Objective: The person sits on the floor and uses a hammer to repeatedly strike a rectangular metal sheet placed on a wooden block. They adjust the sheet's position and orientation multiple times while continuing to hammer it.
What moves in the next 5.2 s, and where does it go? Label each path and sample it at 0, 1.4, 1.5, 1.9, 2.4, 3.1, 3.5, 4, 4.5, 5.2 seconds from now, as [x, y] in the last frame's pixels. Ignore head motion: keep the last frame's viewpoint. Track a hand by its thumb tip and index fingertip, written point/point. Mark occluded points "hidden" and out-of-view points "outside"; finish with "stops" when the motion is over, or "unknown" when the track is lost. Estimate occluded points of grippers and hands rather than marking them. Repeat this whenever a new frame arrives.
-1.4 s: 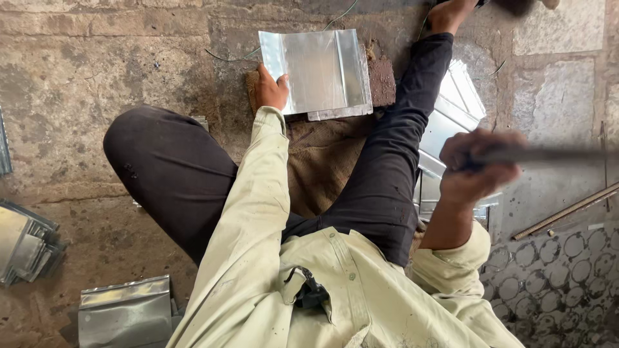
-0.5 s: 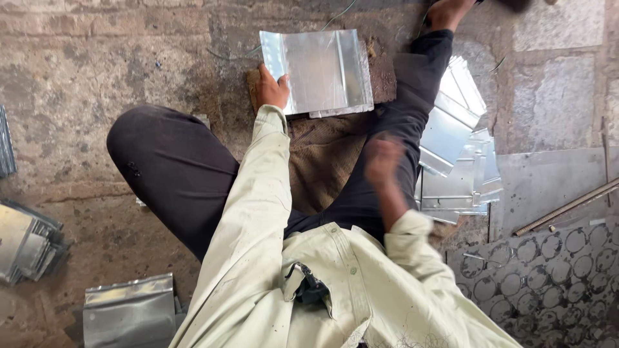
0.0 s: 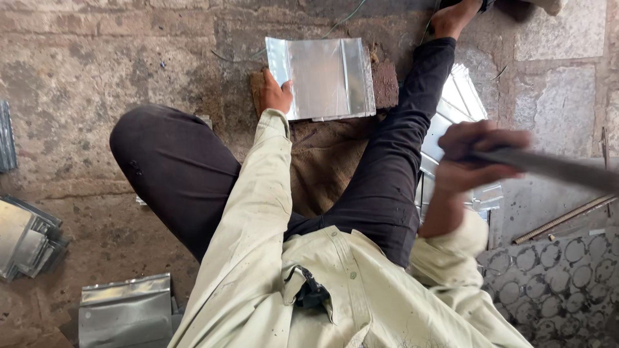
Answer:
rectangular metal sheet with creased edges: [318, 78] [320, 86] [318, 85] [319, 88] [320, 87] [321, 91] stops
hammer: [566, 171] [545, 188] [365, 110] [529, 111] [405, 75] [467, 73] [360, 100] [460, 119] [543, 60] [538, 61]
left hand: [290, 77]/[265, 65] [290, 86]/[266, 73] [290, 83]/[266, 69] [291, 87]/[270, 73] [293, 89]/[270, 74] [292, 90]/[267, 76] stops
right hand: [488, 165]/[471, 136] [476, 174]/[468, 137] [379, 134]/[373, 135] [487, 148]/[469, 123] [400, 123]/[392, 124] [458, 114]/[437, 109] [368, 115]/[362, 125] [423, 124]/[410, 114] [482, 106]/[459, 87] [471, 98]/[447, 86]

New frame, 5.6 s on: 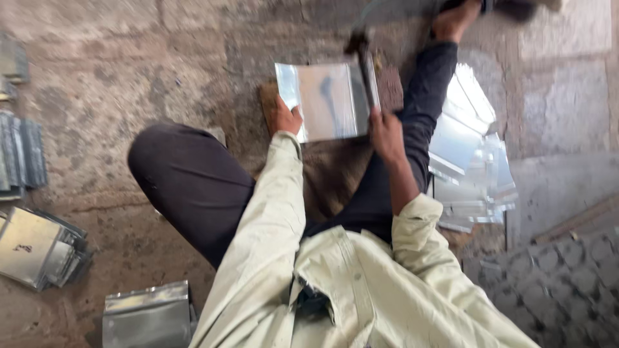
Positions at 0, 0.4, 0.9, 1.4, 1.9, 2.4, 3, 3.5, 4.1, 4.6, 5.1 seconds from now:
rectangular metal sheet with creased edges: [326, 102] [330, 100] [318, 93] [318, 89] [315, 86] [306, 82] [307, 78] [321, 78] [330, 95] [326, 88] [322, 86]
hammer: [369, 82] [372, 85] [425, 72] [383, 100] [385, 99] [396, 106] [396, 123] [407, 130] [399, 131] [403, 132] [394, 125]
left hand: [299, 100]/[277, 88] [298, 96]/[271, 78] [290, 96]/[274, 85] [290, 92]/[274, 82] [287, 88]/[272, 79] [280, 83]/[267, 77] [273, 74]/[264, 69] [290, 83]/[285, 79] [284, 81]/[286, 69] [300, 83]/[269, 71] [303, 90]/[276, 87]
right hand: [374, 108]/[370, 122] [374, 100]/[367, 121] [411, 104]/[402, 113] [386, 118]/[383, 129] [386, 127]/[384, 141] [393, 131]/[388, 144] [395, 146]/[390, 160] [403, 147]/[395, 159] [398, 149]/[389, 161] [390, 149]/[389, 153] [382, 147]/[382, 154]

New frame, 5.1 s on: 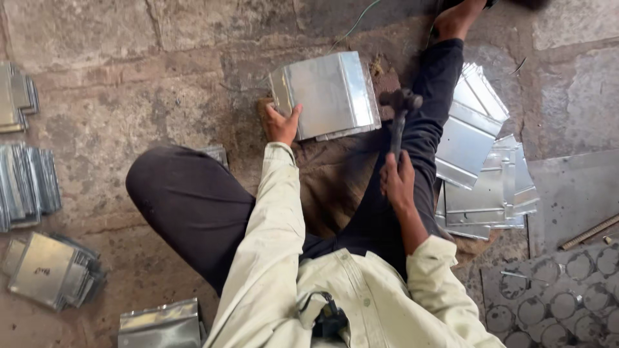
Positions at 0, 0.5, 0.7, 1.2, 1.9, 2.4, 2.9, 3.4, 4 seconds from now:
rectangular metal sheet with creased edges: [322, 96] [321, 95] [322, 95] [322, 93] [325, 95] [326, 93] [326, 99] [329, 101] [329, 107]
hammer: [398, 132] [383, 140] [495, 157] [389, 134] [425, 113] [387, 126] [413, 118] [585, 165] [597, 118]
left hand: [302, 102]/[275, 100] [307, 101]/[274, 101] [308, 100]/[278, 102] [309, 95]/[275, 99] [312, 91]/[271, 92] [311, 95]/[279, 99] [310, 92]/[273, 96] [313, 100]/[278, 103] [312, 103]/[275, 105]
right hand: [386, 156]/[386, 163] [386, 160]/[379, 174] [463, 182]/[434, 176] [392, 165]/[387, 175] [425, 149]/[411, 160] [388, 145]/[385, 158] [404, 143]/[394, 142] [501, 157]/[484, 134] [504, 148]/[472, 124]

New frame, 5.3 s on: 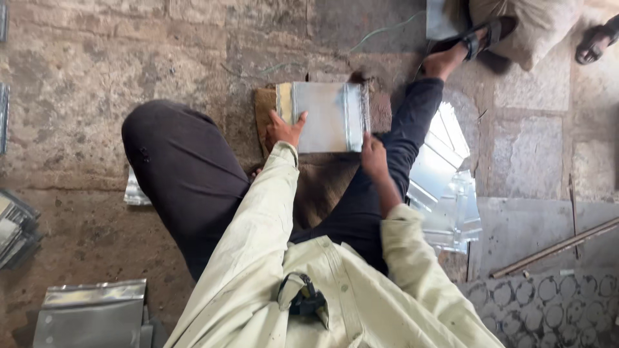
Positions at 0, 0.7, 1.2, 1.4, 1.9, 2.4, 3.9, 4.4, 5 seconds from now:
rectangular metal sheet with creased edges: [320, 117] [317, 112] [317, 111] [319, 105] [316, 103] [314, 96] [308, 90] [297, 97] [305, 110]
hammer: [366, 114] [360, 121] [382, 122] [393, 101] [360, 125] [389, 144] [372, 151] [375, 149] [382, 117]
left hand: [309, 111]/[271, 106] [306, 103]/[270, 103] [303, 102]/[267, 103] [303, 97]/[267, 98] [301, 95]/[271, 100] [300, 86]/[266, 90] [286, 82]/[259, 86] [283, 95]/[249, 89] [291, 108]/[256, 101]
right hand: [379, 121]/[373, 140] [374, 133]/[369, 149] [377, 139]/[369, 149] [398, 135]/[384, 151] [372, 146]/[366, 158] [383, 166]/[376, 172] [369, 172]/[361, 186] [368, 167]/[360, 178] [375, 136]/[368, 142]

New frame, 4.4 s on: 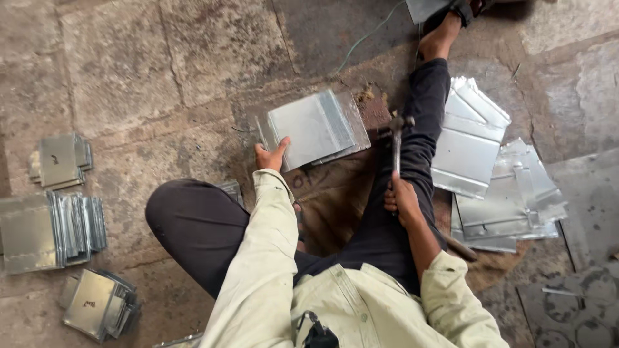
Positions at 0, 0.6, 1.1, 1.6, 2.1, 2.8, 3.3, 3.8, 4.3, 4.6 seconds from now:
rectangular metal sheet with creased edges: [306, 130] [316, 139] [308, 121] [316, 126] [314, 127] [323, 139] [323, 134] [319, 122] [320, 116] [322, 125]
hammer: [397, 153] [384, 121] [397, 147] [390, 148] [391, 147] [390, 141] [354, 163] [404, 143] [375, 163] [468, 129]
left hand: [291, 133]/[263, 139] [301, 143]/[273, 146] [299, 138]/[282, 150] [295, 123]/[271, 117] [317, 149]/[313, 158] [303, 136]/[280, 134] [307, 130]/[278, 135] [302, 119]/[277, 127] [301, 117]/[275, 123] [305, 120]/[281, 127]
right hand: [395, 172]/[391, 187] [381, 143]/[380, 150] [396, 161]/[393, 177] [385, 159]/[387, 174] [388, 160]/[388, 175] [384, 167]/[386, 175] [361, 185]/[370, 193] [405, 199]/[401, 190] [384, 184]/[382, 198] [454, 195]/[434, 183]

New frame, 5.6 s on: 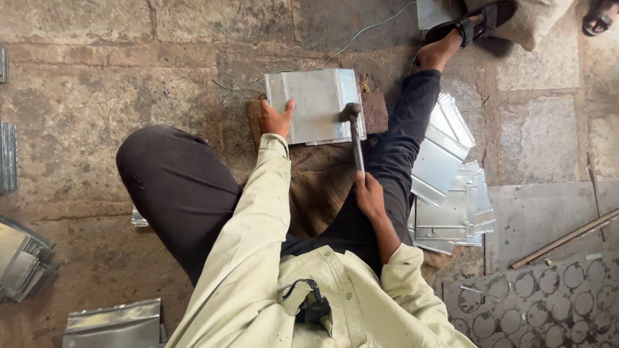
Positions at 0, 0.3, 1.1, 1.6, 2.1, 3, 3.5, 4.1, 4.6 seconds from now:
rectangular metal sheet with creased edges: [313, 106] [315, 107] [316, 112] [315, 118] [317, 123] [317, 122] [317, 117] [315, 112] [314, 103]
hammer: [357, 148] [492, 103] [538, 152] [443, 78] [375, 112] [416, 122] [454, 118] [445, 119] [433, 110]
left hand: [297, 97]/[270, 97] [296, 97]/[268, 96] [297, 105]/[269, 107] [299, 110]/[266, 110] [300, 112]/[262, 113] [298, 112]/[268, 115] [296, 107]/[268, 113] [293, 101]/[266, 106] [292, 92]/[269, 97]
right hand: [369, 166]/[363, 178] [452, 165]/[431, 165] [458, 172]/[436, 159] [432, 145]/[411, 149] [382, 137]/[374, 153] [398, 148]/[384, 151] [412, 157]/[401, 161] [404, 156]/[391, 159] [421, 167]/[403, 174]

